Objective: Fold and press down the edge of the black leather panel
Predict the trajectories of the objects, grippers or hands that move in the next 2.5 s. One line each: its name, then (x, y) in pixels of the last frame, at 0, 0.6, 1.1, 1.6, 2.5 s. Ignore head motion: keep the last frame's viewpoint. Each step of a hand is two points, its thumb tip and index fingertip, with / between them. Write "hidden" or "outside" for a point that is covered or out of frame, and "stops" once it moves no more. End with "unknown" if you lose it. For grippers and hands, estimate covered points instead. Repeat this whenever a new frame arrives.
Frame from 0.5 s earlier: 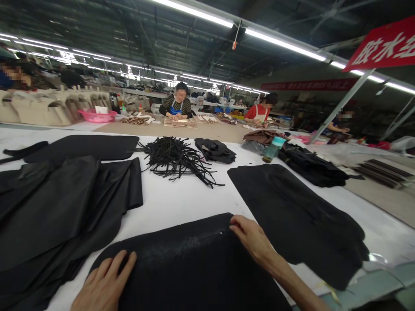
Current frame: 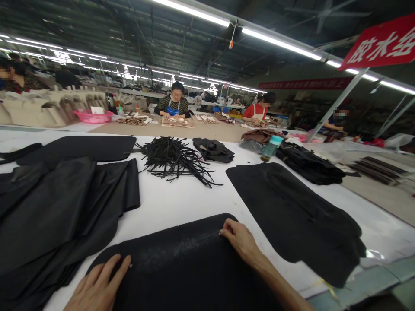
black leather panel with slit: (185, 270) (182, 278) stops

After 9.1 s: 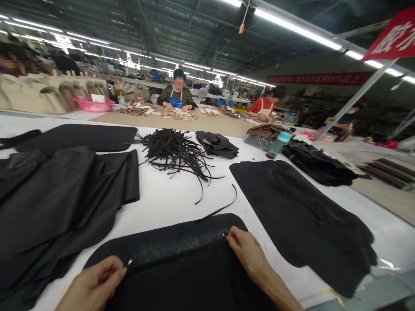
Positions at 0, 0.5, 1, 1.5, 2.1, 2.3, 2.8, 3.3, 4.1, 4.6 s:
thin black strip: (180, 256) (184, 252) stops

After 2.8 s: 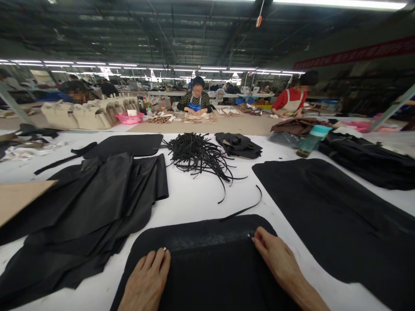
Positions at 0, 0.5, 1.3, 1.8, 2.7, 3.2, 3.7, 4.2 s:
left hand: (150, 271)/(168, 253) (174, 266)/(196, 247) (194, 272)/(212, 259) (189, 269)/(208, 261) (165, 277)/(187, 269) unknown

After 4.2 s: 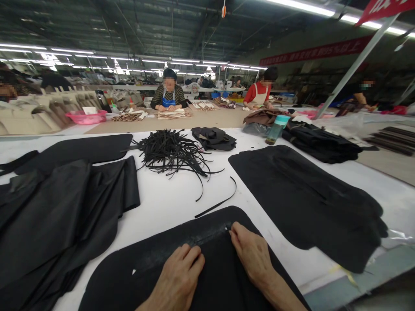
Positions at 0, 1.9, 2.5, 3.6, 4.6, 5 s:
thin black strip: (191, 248) (202, 286) (180, 265) (179, 262) (181, 269) (178, 254)
left hand: (193, 271)/(207, 259) outside (130, 290)/(130, 305) (155, 309)/outside (124, 300)/outside (118, 283)/(117, 295)
right hand: (235, 231)/(235, 240) (210, 240)/(215, 252) (218, 243)/(222, 253) (211, 260)/(217, 273) (223, 241)/(230, 253) (219, 228)/(225, 238)

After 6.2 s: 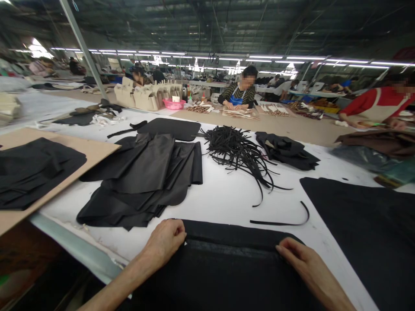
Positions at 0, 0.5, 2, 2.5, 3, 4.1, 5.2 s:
thin black strip: (231, 243) (230, 244) (232, 243) (233, 242) (250, 244) (241, 243) (245, 245)
right hand: (278, 245)/(282, 258) (278, 244)/(282, 257) (281, 248)/(284, 254) (284, 250)/(288, 257) (300, 260)/(303, 263) (260, 266)/(248, 243) (256, 272)/(247, 245)

